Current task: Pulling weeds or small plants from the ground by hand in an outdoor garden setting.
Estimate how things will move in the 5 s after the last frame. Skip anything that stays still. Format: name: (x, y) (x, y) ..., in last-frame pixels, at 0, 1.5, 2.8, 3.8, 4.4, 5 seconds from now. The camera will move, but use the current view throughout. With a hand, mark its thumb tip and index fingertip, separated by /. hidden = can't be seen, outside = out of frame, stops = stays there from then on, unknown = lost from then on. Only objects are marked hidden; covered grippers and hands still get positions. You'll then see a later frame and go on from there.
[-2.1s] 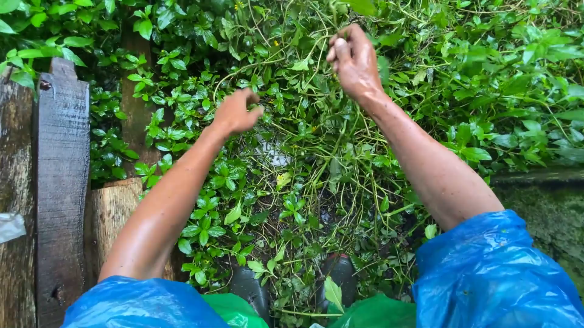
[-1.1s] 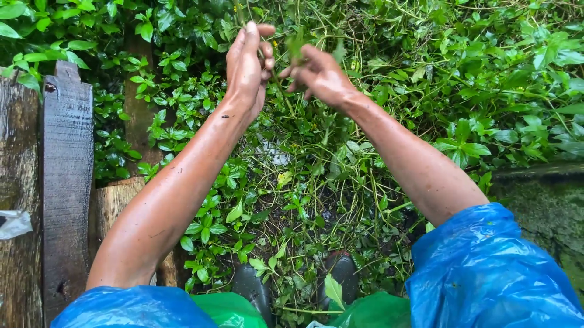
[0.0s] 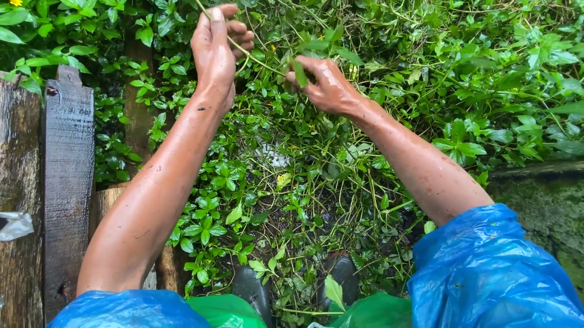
long thin weed stem: (251, 56) (284, 69) (272, 84) hidden hidden hidden
large tangled bundle of weeds: hidden (340, 62) (321, 57) (290, 73) (284, 60) outside
left hand: (216, 13)/(234, 9) (287, 75)/(301, 89) (294, 80)/(271, 86) (278, 102)/(269, 114) (285, 91)/(277, 106) outside
right hand: (290, 75)/(287, 82) (388, 46)/(381, 48) (338, 77)/(351, 68) (313, 52)/(344, 26) (301, 102)/(301, 95) (260, 50)/(280, 41)

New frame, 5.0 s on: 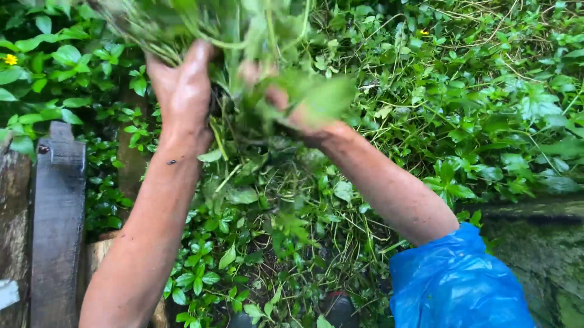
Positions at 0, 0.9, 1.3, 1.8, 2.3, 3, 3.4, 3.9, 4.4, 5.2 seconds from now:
large tangled bundle of weeds: (239, 59) (314, 56) outside outside outside hidden hidden hidden hidden hidden
left hand: (209, 45)/(176, 26) (280, 58)/(274, 28) outside (287, 25)/(287, 18) (258, 13)/(241, 3) (289, 142)/(278, 124) (292, 193)/(282, 180) (284, 194)/(283, 187) (272, 189)/(270, 175) (260, 204)/(259, 188)
right hand: (245, 116)/(267, 93) (312, 74)/(313, 94) (332, 8)/(344, 33) outside/(389, 3) outside (343, 73)/(346, 65) (333, 140)/(329, 130) (337, 179)/(336, 174) (338, 190)/(341, 192) (301, 228)/(297, 234)

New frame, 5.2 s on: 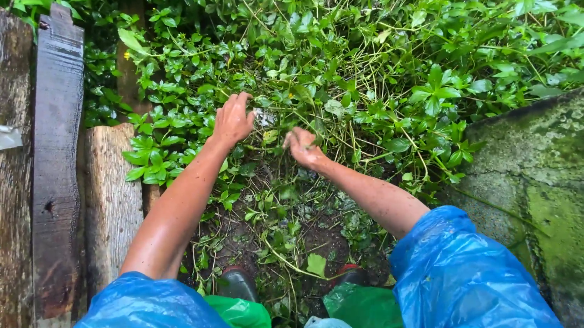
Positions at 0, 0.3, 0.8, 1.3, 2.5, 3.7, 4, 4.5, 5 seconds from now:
small bunch of leafy weeds: hidden hidden hidden (311, 113) (367, 40) (324, 45) (322, 62) (295, 96) (293, 87)
left hand: (251, 113)/(250, 99) (249, 112)/(249, 97) (253, 108)/(256, 92) (269, 129)/(271, 111) (263, 129)/(266, 120) (269, 121)/(264, 113) (248, 125)/(225, 99) (273, 123)/(258, 88) (269, 119)/(280, 97)
right hand: (288, 138)/(285, 146) (345, 89)/(327, 90) (352, 78)/(352, 70) (301, 123)/(304, 115) (374, 47)/(368, 42) (348, 5)/(342, 18) (349, 47)/(349, 48) (307, 102)/(299, 95) (301, 74)/(296, 83)

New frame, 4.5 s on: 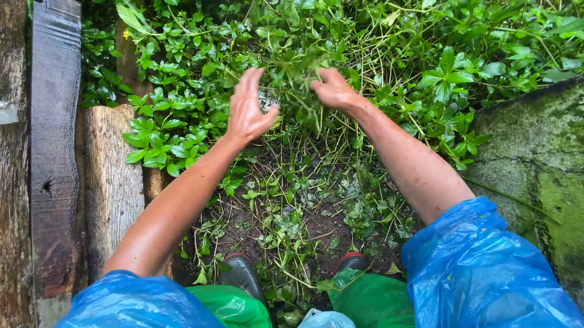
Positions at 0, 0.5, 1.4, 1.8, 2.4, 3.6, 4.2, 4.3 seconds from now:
small bunch of leafy weeds: (299, 77) (297, 67) (300, 58) (295, 66) (291, 96) (300, 39) (299, 72) (297, 67)
left hand: (276, 106)/(261, 69) (272, 102)/(284, 79) (286, 72)/(290, 60) (291, 80)/(289, 72) (241, 66)/(239, 64) (300, 46)/(297, 43) (262, 56)/(264, 53) (260, 60)/(261, 56)
right hand: (311, 84)/(304, 77) (306, 53)/(300, 63) (307, 61)/(300, 60) (299, 63)/(305, 54) (289, 96)/(285, 102) (314, 33)/(309, 48) (334, 100)/(332, 97) (339, 97)/(335, 93)

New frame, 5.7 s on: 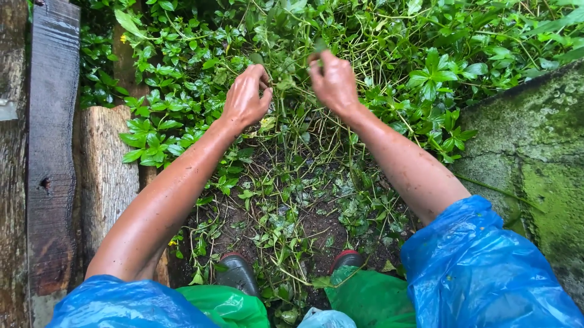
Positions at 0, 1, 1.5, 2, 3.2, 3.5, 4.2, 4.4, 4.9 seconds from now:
leafy weed runner: hidden hidden hidden hidden hidden (292, 158) (325, 34) (321, 38) (298, 54)
left hand: (265, 91)/(266, 86) (267, 113)/(262, 109) (262, 116)/(266, 125) (264, 101)/(273, 112) (238, 105)/(248, 112) (239, 107)/(248, 114) (242, 102)/(253, 102) (263, 69)/(266, 67) (286, 69)/(285, 72)
right hand: (316, 69)/(310, 69) (338, 90)/(346, 90) (336, 96)/(335, 97) (301, 95)/(298, 95) (312, 123)/(309, 124) (285, 158)/(294, 161) (352, 4)/(343, 10) (341, 18)/(334, 24) (304, 51)/(304, 51)

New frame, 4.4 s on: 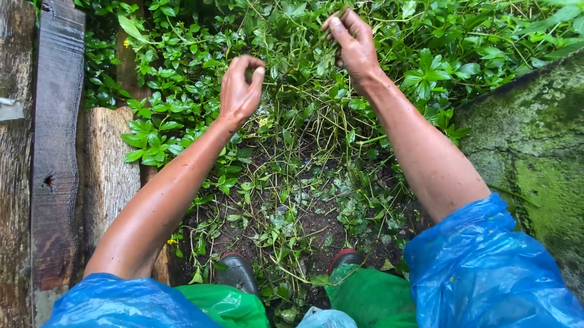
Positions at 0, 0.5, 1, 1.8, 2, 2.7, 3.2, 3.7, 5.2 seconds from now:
leafy weed runner: (315, 41) (293, 57) (294, 55) (359, 18) hidden hidden hidden hidden hidden
weed clump with glossy leaves: (155, 139) (155, 139) (155, 139) (155, 139) (155, 139) (164, 161) (157, 148) (183, 162) (218, 190)
left hand: (260, 71)/(262, 70) (281, 71)/(280, 73) (288, 75)/(284, 82) (239, 86)/(236, 53) (229, 118)/(219, 92) (203, 157)/(201, 160) (211, 138)/(195, 105) (222, 149)/(212, 144) (232, 180)/(228, 188)
right hand: (333, 22)/(326, 27) (298, 53)/(298, 53) (298, 57)/(299, 47) (369, 1)/outside (350, 48)/(365, 33) (281, 90)/(272, 82) (276, 92)/(267, 84) (276, 108)/(268, 99) (241, 180)/(226, 176)

